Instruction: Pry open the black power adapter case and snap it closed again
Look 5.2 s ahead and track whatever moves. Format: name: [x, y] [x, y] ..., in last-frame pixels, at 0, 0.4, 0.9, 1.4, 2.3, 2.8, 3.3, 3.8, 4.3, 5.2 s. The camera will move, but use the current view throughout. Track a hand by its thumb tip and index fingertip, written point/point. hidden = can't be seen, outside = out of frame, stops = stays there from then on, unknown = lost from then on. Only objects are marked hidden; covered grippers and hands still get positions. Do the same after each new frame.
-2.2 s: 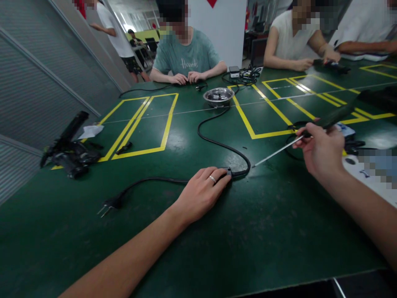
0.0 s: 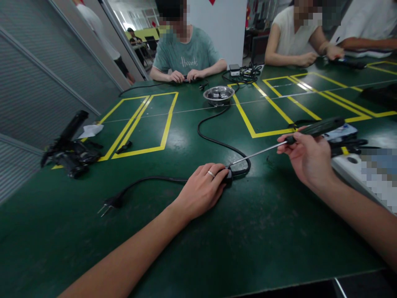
green-handled screwdriver: [289, 141] [288, 142] [290, 142] [287, 139] [326, 126] [273, 146] [270, 147] [268, 148] [273, 146] [269, 151]
left hand: [224, 184]/[229, 171] [224, 184]/[230, 169] [223, 183]/[229, 172] [223, 184]/[229, 171] [213, 184]/[213, 173] [207, 168]/[215, 170] [207, 169]/[215, 173] [208, 168]/[213, 177] [211, 176]/[213, 179] [209, 174]/[215, 175]
right hand: [294, 134]/[296, 129] [292, 136]/[299, 133] [290, 135]/[295, 134] [292, 135]/[290, 129] [337, 114]/[333, 113] [285, 138]/[275, 142] [281, 140]/[268, 145] [278, 142]/[266, 146] [284, 138]/[272, 143] [278, 150]/[271, 145]

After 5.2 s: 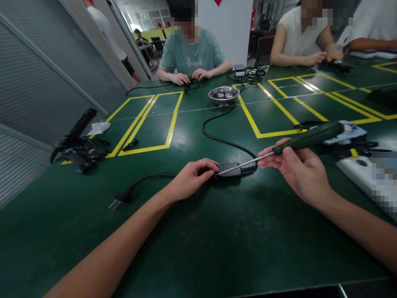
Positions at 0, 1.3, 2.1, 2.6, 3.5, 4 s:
green-handled screwdriver: [277, 151] [276, 151] [278, 153] [277, 151] [274, 149] [295, 161]
left hand: [214, 172]/[220, 174] [216, 174]/[219, 175] [217, 176]/[219, 176] [217, 174]/[219, 175] [217, 175]/[218, 176] [224, 183]/[224, 174]
right hand: [286, 149]/[278, 145] [285, 151]/[282, 146] [280, 151]/[276, 152] [296, 149]/[291, 127] [285, 140]/[285, 146] [282, 140]/[278, 147]

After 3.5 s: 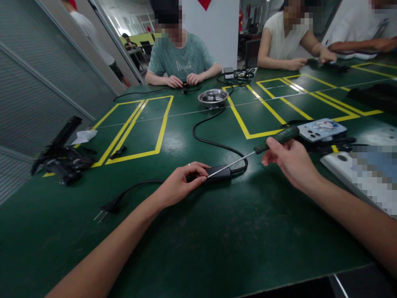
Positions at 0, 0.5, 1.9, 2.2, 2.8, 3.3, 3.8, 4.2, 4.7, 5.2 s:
green-handled screwdriver: [258, 150] [279, 160] [285, 171] stops
black adapter top cover: [216, 173] [216, 173] [193, 169] [212, 178] [239, 148] [256, 143] [258, 128] [256, 137] [253, 148] [253, 148]
black adapter bottom shell: [216, 180] [218, 180] [150, 162] [150, 162] [150, 162] [150, 162] [150, 162] [150, 162] [145, 165] [189, 161]
adapter circuit board with black power cord: [216, 176] [216, 176] [150, 159] [150, 159] [152, 157] [148, 160] [132, 154] [125, 153] [119, 153] [134, 155]
left hand: [206, 178]/[208, 180] [213, 186]/[214, 177] [195, 175]/[194, 162] [213, 189]/[218, 172] [171, 161]/[164, 145] [157, 164]/[151, 158] [148, 154]/[137, 153] [142, 151]/[127, 155] [135, 149]/[122, 156] [152, 153]/[140, 158]
right hand: [269, 140]/[270, 147] [268, 141]/[265, 148] [242, 164]/[243, 144] [218, 190]/[211, 165] [243, 152]/[242, 141] [266, 131]/[257, 136] [260, 127]/[254, 123] [235, 153]/[233, 137] [155, 173]/[152, 163] [199, 162]/[200, 163]

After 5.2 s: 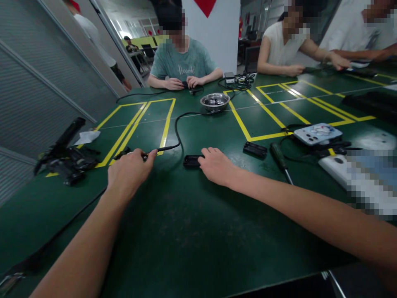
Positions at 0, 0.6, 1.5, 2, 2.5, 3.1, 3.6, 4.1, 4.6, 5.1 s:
black adapter bottom shell: [195, 162] [223, 192] [222, 193] [220, 191] stops
adapter circuit board with black power cord: [141, 156] [192, 162] [220, 188] [220, 187] stops
left hand: [158, 154]/[145, 160] [198, 168]/[188, 158] [225, 204]/[222, 184] [222, 198]/[219, 181] [224, 198]/[219, 182] [206, 188]/[204, 180] [204, 185]/[203, 188] [202, 183]/[203, 187] [206, 186]/[203, 187] [206, 186]/[203, 188]
right hand: [203, 164]/[203, 164] [233, 203]/[232, 198] [238, 186]/[231, 182] [238, 185]/[232, 181] [237, 185]/[231, 182] [238, 181]/[232, 178] [238, 183]/[231, 181] [255, 154]/[253, 146] [253, 159]/[249, 151] [257, 150]/[252, 141]

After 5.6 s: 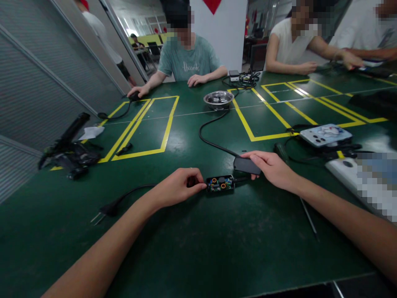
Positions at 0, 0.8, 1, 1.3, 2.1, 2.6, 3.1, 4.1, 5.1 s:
green-handled screwdriver: [296, 182] [296, 182] [296, 182] [296, 182] [294, 177] [287, 162] [305, 131] [290, 140] [289, 144]
black adapter top cover: [247, 166] [219, 182] [218, 180] [219, 182] [226, 179] stops
left hand: [207, 186]/[203, 187] [205, 188]/[205, 188] [205, 188]/[205, 189] [204, 187]/[204, 187] [233, 197]/[231, 164] [227, 191]/[229, 163] [226, 193]/[233, 181] [225, 193]/[234, 182] [224, 191]/[231, 177]
right hand: [252, 156]/[241, 157] [222, 191]/[215, 174] [222, 190]/[214, 174] [220, 193]/[212, 177] [273, 158]/[285, 155] [273, 141]/[278, 148] [306, 117]/[317, 117] [292, 129]/[295, 133] [290, 132]/[293, 136]

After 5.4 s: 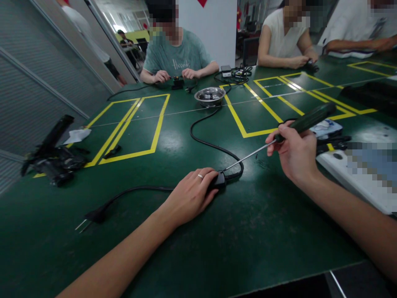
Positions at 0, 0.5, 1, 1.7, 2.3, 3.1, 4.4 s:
green-handled screwdriver: [279, 139] [278, 143] [276, 137] [293, 135] [308, 134] [295, 131] [261, 148]
left hand: [216, 190]/[218, 175] [215, 190]/[218, 175] [214, 191]/[221, 177] [215, 190]/[222, 175] [199, 192]/[199, 181] [197, 176]/[204, 179] [201, 181]/[204, 182]
right hand: [279, 127]/[282, 131] [280, 129]/[283, 131] [283, 129]/[279, 122] [302, 110]/[294, 129] [321, 107]/[319, 117] [314, 108]/[298, 125] [263, 139]/[262, 141]

